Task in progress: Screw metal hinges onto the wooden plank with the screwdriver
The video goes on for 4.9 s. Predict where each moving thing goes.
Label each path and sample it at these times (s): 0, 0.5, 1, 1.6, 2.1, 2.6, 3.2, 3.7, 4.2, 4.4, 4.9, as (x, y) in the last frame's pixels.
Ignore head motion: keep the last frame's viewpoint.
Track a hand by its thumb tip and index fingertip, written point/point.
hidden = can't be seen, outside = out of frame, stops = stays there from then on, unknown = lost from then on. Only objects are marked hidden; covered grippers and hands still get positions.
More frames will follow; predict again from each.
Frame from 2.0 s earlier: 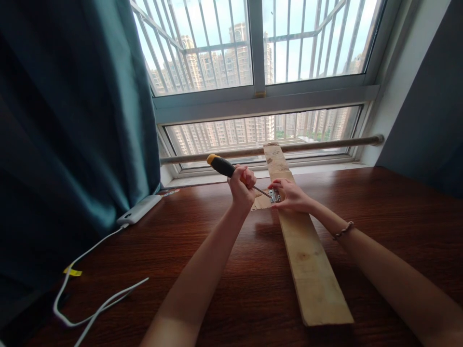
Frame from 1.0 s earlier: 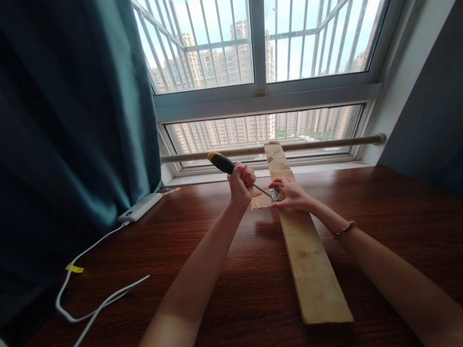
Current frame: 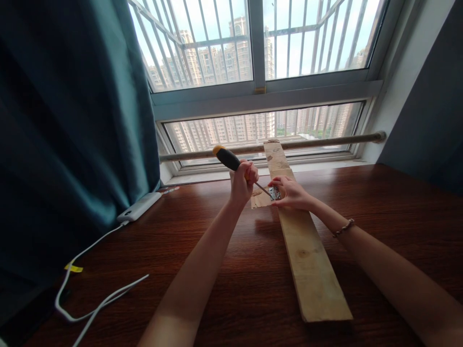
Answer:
black and yellow screwdriver: (239, 169) (248, 162) (255, 160) (251, 162) (253, 163) (255, 162) (252, 162) (267, 158) (265, 161) (267, 157) (269, 163)
left hand: (253, 161)/(246, 173) (263, 165)/(249, 157) (265, 165)/(257, 155) (264, 158)/(254, 157) (264, 158)/(253, 156) (267, 161)/(258, 158) (265, 158)/(257, 158) (272, 163)/(269, 155) (273, 164)/(268, 157) (266, 162)/(269, 157) (277, 168)/(270, 167)

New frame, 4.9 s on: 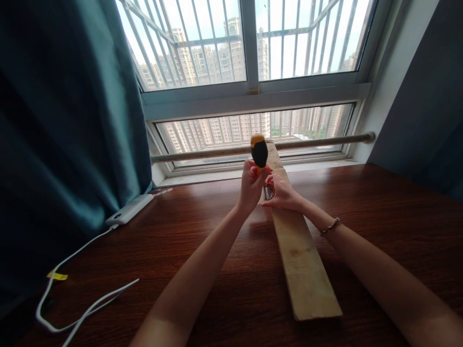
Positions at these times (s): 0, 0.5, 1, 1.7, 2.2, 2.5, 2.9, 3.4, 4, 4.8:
black and yellow screwdriver: (261, 164) (256, 162) (260, 160) (231, 155) (231, 160) (234, 158) (244, 158) (253, 159) (259, 166) (255, 164)
left hand: (269, 169)/(262, 167) (264, 170)/(263, 164) (266, 167)/(267, 161) (238, 153)/(239, 153) (239, 157)/(237, 158) (243, 154)/(243, 156) (255, 157)/(255, 158) (266, 163)/(263, 162) (271, 171)/(267, 170) (268, 168)/(264, 165)
right hand: (262, 205)/(267, 184) (262, 205)/(266, 184) (262, 205)/(267, 184) (262, 206)/(265, 184) (263, 207)/(263, 181) (272, 205)/(274, 181) stops

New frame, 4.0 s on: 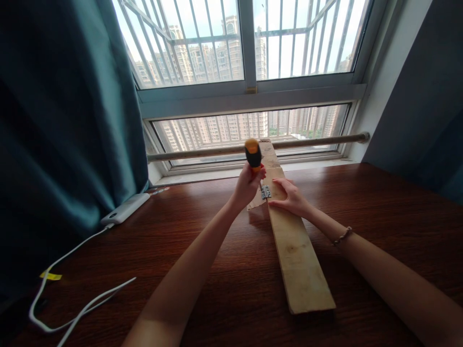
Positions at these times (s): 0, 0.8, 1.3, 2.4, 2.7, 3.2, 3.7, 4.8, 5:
black and yellow screwdriver: (255, 164) (251, 162) (252, 164) (269, 166) (275, 167) (268, 167) (275, 167) (276, 167) (273, 164)
left hand: (267, 170)/(263, 168) (265, 166)/(261, 163) (269, 168)/(264, 168) (274, 174)/(272, 165) (278, 178)/(277, 167) (277, 177)/(275, 167) (277, 178)/(278, 167) (276, 177)/(276, 164) (273, 172)/(277, 162)

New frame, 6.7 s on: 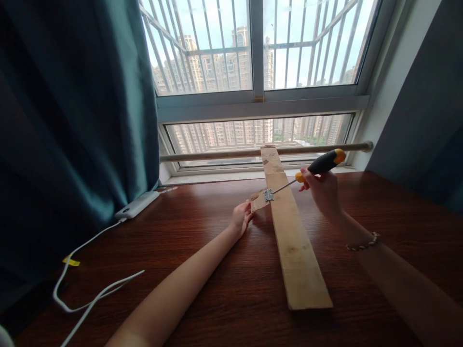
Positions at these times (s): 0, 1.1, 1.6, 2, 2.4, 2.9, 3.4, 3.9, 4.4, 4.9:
black and yellow screwdriver: (308, 173) (291, 183) (301, 178) (305, 178) (306, 178) (336, 165) (367, 219) (362, 231) stops
right hand: (302, 169)/(304, 174) (282, 187)/(289, 191) (295, 176)/(299, 188) (301, 172)/(305, 178) (302, 172)/(305, 177) (332, 156)/(334, 168) (358, 225)/(352, 211) (369, 232)/(348, 225) (369, 234)/(348, 228) (373, 234)/(352, 226)

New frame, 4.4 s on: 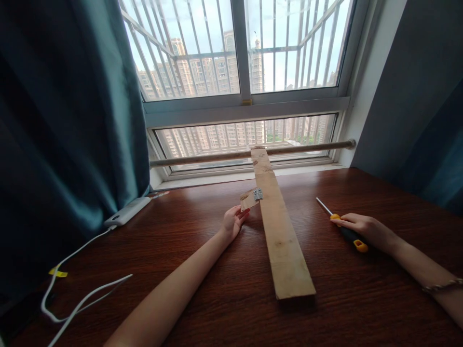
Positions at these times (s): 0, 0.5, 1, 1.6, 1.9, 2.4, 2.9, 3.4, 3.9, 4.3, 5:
small hinged wooden piece: (249, 200) (248, 200) (249, 200) (249, 200) (245, 198) (243, 194) (245, 187) (265, 189) (269, 190) stops
left hand: (242, 208)/(243, 206) (243, 209)/(243, 207) (243, 209)/(243, 206) (243, 208)/(242, 205) (237, 205)/(237, 201) (227, 202)/(237, 196) (233, 205)/(242, 195) (262, 220)/(263, 207) (265, 224)/(265, 205) (266, 226)/(266, 205) (263, 220)/(263, 215)
right hand: (351, 225)/(332, 221) (354, 225)/(335, 219) (346, 226)/(336, 218) (337, 223)/(329, 217) (280, 224)/(273, 221) (232, 212)/(227, 202) (244, 206)/(238, 191) (272, 201)/(269, 191) (276, 206)/(276, 196) (275, 208)/(276, 193) (285, 214)/(285, 218)

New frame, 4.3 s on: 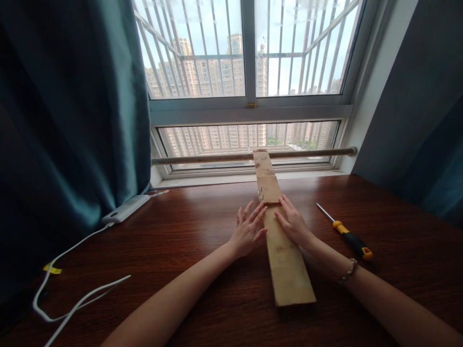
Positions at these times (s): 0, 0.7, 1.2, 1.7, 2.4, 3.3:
long wooden plank: (277, 227) (276, 226) (276, 226) (279, 227) (349, 206) (370, 206)
small hinged wooden piece: (271, 194) (271, 194) (271, 195) (273, 195) (333, 178) (358, 184)
left hand: (267, 230)/(268, 209) (265, 224)/(265, 218) (269, 231)/(269, 221) (272, 233)/(270, 221) (348, 219)/(340, 207) (370, 216)/(367, 208)
right hand: (277, 212)/(278, 197) (287, 219)/(286, 223) (292, 234)/(288, 236) (293, 240)/(289, 235) (377, 223)/(367, 215) (398, 224)/(389, 219)

